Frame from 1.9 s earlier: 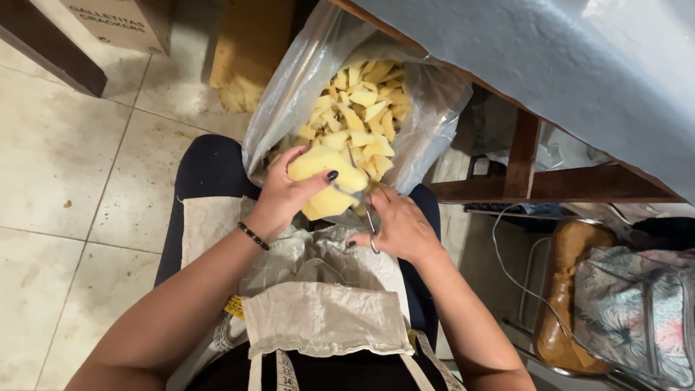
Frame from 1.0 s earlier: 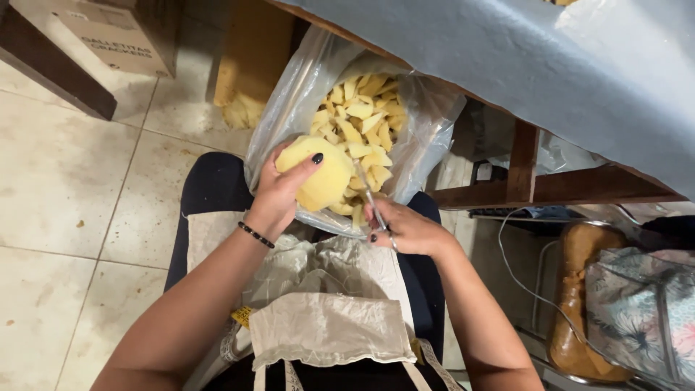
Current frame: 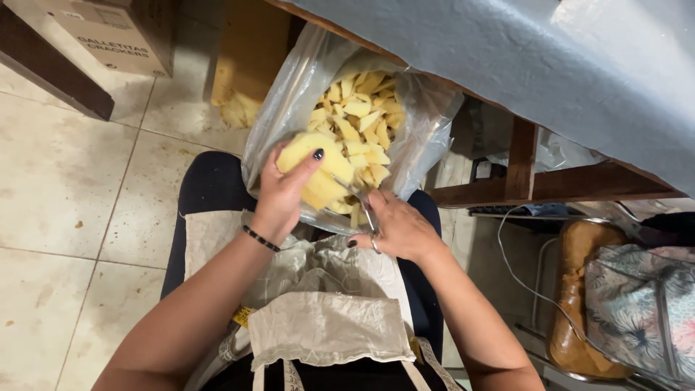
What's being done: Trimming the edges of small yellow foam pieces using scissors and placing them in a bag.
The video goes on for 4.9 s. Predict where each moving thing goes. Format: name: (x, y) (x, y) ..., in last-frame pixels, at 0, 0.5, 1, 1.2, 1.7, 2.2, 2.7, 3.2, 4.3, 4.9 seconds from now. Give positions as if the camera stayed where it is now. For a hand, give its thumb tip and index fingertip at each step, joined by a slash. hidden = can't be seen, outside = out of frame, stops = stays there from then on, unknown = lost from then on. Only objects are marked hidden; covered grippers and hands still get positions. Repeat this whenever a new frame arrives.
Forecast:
yellow foam chunk: (317, 169) (318, 167) (311, 167) (308, 172) (348, 203) (442, 215) (431, 216) (420, 219) (414, 215) (374, 237)
metal scissors: (363, 198) (354, 187) (370, 178) (375, 184) (385, 187) (482, 228) (473, 224) (464, 222) (470, 216) (414, 224)
left hand: (321, 148)/(302, 138) (322, 148)/(301, 142) (321, 161)/(297, 138) (315, 170)/(289, 147) (351, 209)/(336, 174) (378, 235)/(388, 230) (371, 174)/(387, 150) (337, 169)/(363, 139) (351, 140)/(374, 140) (381, 259)/(390, 176)
right hand: (347, 243)/(366, 209) (339, 219)/(355, 215) (361, 212)/(371, 211) (375, 206)/(368, 215) (366, 215)/(372, 192) (457, 226)/(454, 217) (450, 229)/(452, 231) (439, 231)/(440, 234) (430, 228)/(427, 217) (389, 231)/(391, 222)

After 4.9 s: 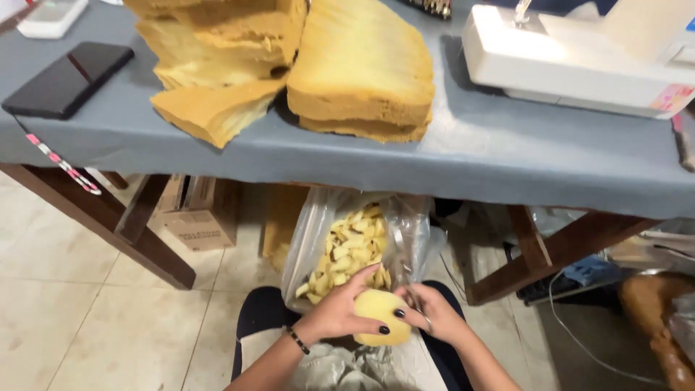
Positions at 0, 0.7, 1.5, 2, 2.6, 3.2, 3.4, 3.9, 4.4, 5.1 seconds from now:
yellow foam chunk: (380, 317) (343, 301) (333, 294) (344, 301) (340, 296) (344, 312) (341, 310) (343, 306) (345, 311) (350, 319)
metal scissors: (415, 301) (376, 305) (375, 302) (377, 313) (377, 308) (378, 312) (375, 311) (393, 308) (378, 310) (378, 314)
left hand: (384, 330)/(379, 263) (344, 298)/(336, 285) (331, 286)/(326, 277) (341, 293)/(336, 280) (335, 289)/(333, 277) (348, 303)/(347, 288) (348, 300)/(346, 291) (344, 303)/(342, 286) (348, 303)/(348, 291) (351, 310)/(352, 303)
right hand: (395, 311)/(396, 304) (373, 348)/(390, 314) (374, 333)/(390, 327) (378, 347)/(382, 327) (377, 339)/(389, 337) (380, 343)/(397, 322) (378, 341)/(393, 327) (390, 335)/(400, 320) (381, 340)/(395, 315) (381, 350)/(393, 324)

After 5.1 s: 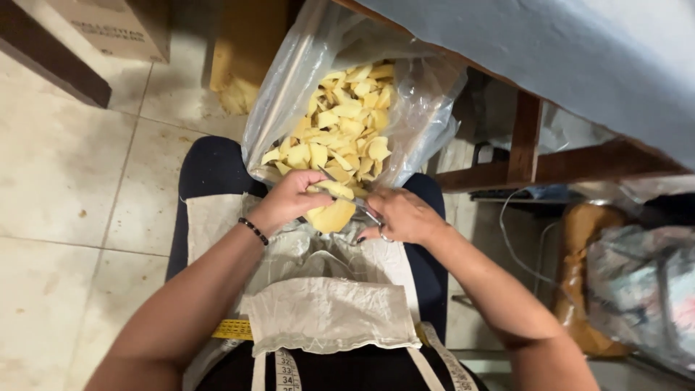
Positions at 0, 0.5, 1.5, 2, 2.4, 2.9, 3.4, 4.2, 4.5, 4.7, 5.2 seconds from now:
yellow foam chunk: (331, 206) (328, 193) (329, 174) (326, 180) (329, 172) (331, 172) (323, 166) (309, 164) (301, 155) (306, 157) (309, 163)
metal scissors: (361, 203) (366, 197) (356, 194) (351, 199) (363, 194) (356, 193) (363, 194) (343, 191) (356, 187) (355, 197) (340, 193)
left hand: (335, 197)/(336, 188) (328, 186)/(328, 170) (342, 201)/(320, 139) (331, 199)/(322, 148) (327, 192)/(321, 143) (342, 199)/(324, 145) (337, 193)/(323, 143) (323, 163)/(312, 154) (307, 149)/(304, 145) (321, 157)/(316, 145) (325, 168)/(318, 151)
right hand: (358, 240)/(374, 216) (363, 224)/(381, 213) (354, 225)/(374, 217) (346, 230)/(366, 217) (354, 221)/(368, 216) (346, 223)/(367, 212) (352, 220)/(368, 220) (331, 222)/(350, 218) (342, 220)/(353, 220) (347, 237)/(347, 225) (324, 224)/(343, 222)

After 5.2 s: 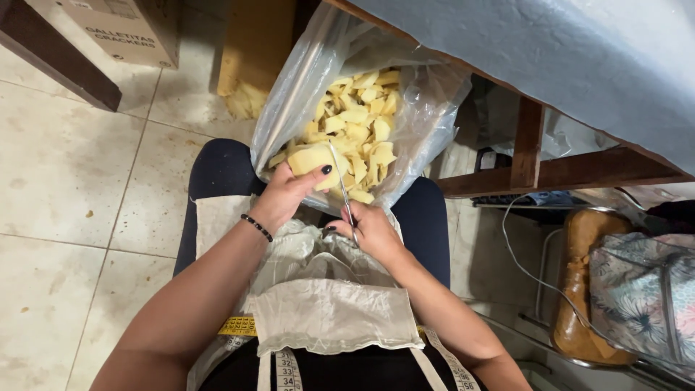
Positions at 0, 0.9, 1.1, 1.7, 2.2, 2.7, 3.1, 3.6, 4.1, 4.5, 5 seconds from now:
yellow foam chunk: (316, 165) (319, 165) (314, 163) (321, 171) (325, 166) (325, 175) (321, 173) (329, 171) (326, 172) (320, 164) (329, 175)
metal scissors: (345, 195) (346, 193) (348, 193) (362, 190) (373, 189) (346, 208) (344, 198) (352, 204) (346, 194) (354, 188) (349, 194)
left hand: (331, 170)/(325, 153) (327, 167)/(319, 151) (323, 163)/(311, 146) (323, 163)/(315, 146) (327, 174)/(318, 140) (331, 180)/(317, 151) (330, 175)/(316, 152) (330, 177)/(320, 147) (330, 173)/(318, 147) (319, 160)/(311, 139) (331, 173)/(331, 154)
right hand: (329, 225)/(349, 223) (330, 228)/(348, 220) (332, 224)/(350, 223) (346, 215)/(344, 207) (347, 218)/(354, 207) (329, 241)/(342, 221) (330, 226)/(347, 227) (338, 240)/(356, 221) (333, 224)/(352, 222) stops

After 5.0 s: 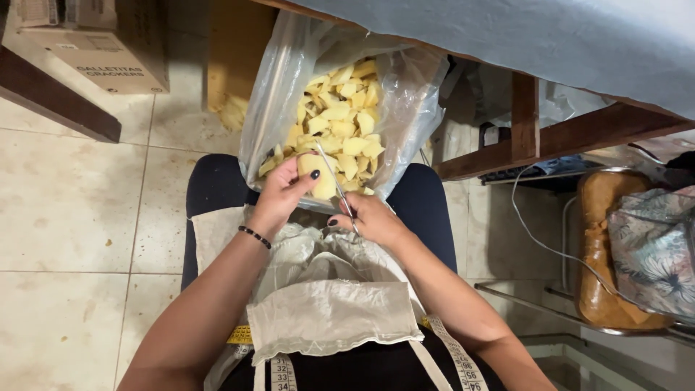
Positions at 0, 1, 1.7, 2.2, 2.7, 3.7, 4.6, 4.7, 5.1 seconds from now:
yellow foam chunk: (316, 175) (377, 168) (415, 147) (398, 149) (396, 150) (383, 152) (381, 178) (384, 170) (363, 186)
metal scissors: (340, 191) (400, 169) (448, 140) (429, 139) (425, 139) (410, 142) (399, 174) (403, 166) (386, 186)
plastic-bag-lined bin of foam scraps: (341, 111) (341, 111) (337, 120) (323, 122) (338, 122) (337, 119) (334, 137) (336, 132) (343, 129)
left hand: (317, 173)/(316, 153) (368, 184)/(364, 149) (377, 203)/(380, 202) (353, 183)/(352, 184) (309, 183)/(310, 177) (300, 194)/(293, 195) (307, 236)/(311, 238) (314, 234)/(322, 231) (351, 198)/(328, 148)
right hand: (331, 219)/(347, 213) (374, 183)/(382, 168) (418, 152)/(417, 157) (397, 154)/(400, 156) (394, 155)/(399, 159) (383, 161)/(393, 162) (384, 186)/(396, 190) (385, 180)/(397, 176) (367, 195)/(373, 180)

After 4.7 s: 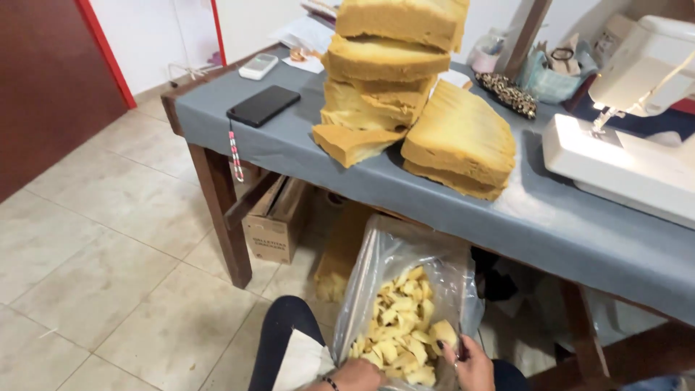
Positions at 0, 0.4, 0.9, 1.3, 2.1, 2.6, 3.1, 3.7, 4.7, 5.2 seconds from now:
yellow foam chunk: (443, 337) (424, 336) (397, 336) (393, 339) (393, 334) (394, 338) (395, 345) (391, 342) (393, 339) (389, 329)
metal scissors: (459, 337) (443, 341) (435, 357) (416, 353) (429, 355) (419, 357) (419, 363) (417, 360) (421, 361) (425, 360)
left hand: (373, 384)/(380, 388) (413, 341)/(401, 301) (406, 342)/(400, 310) (399, 339)/(402, 323) (398, 336)/(398, 320) (399, 341)/(398, 323) (402, 346)/(404, 339) (398, 339)/(402, 332) (399, 347)/(400, 326) (393, 334)/(390, 312)
right hand: (443, 345)/(454, 346) (426, 345)/(433, 334) (417, 385)/(431, 356) (409, 388)/(427, 368) outside/(434, 372) outside/(439, 379) outside/(434, 383) outside/(431, 390) outside/(430, 385) outside

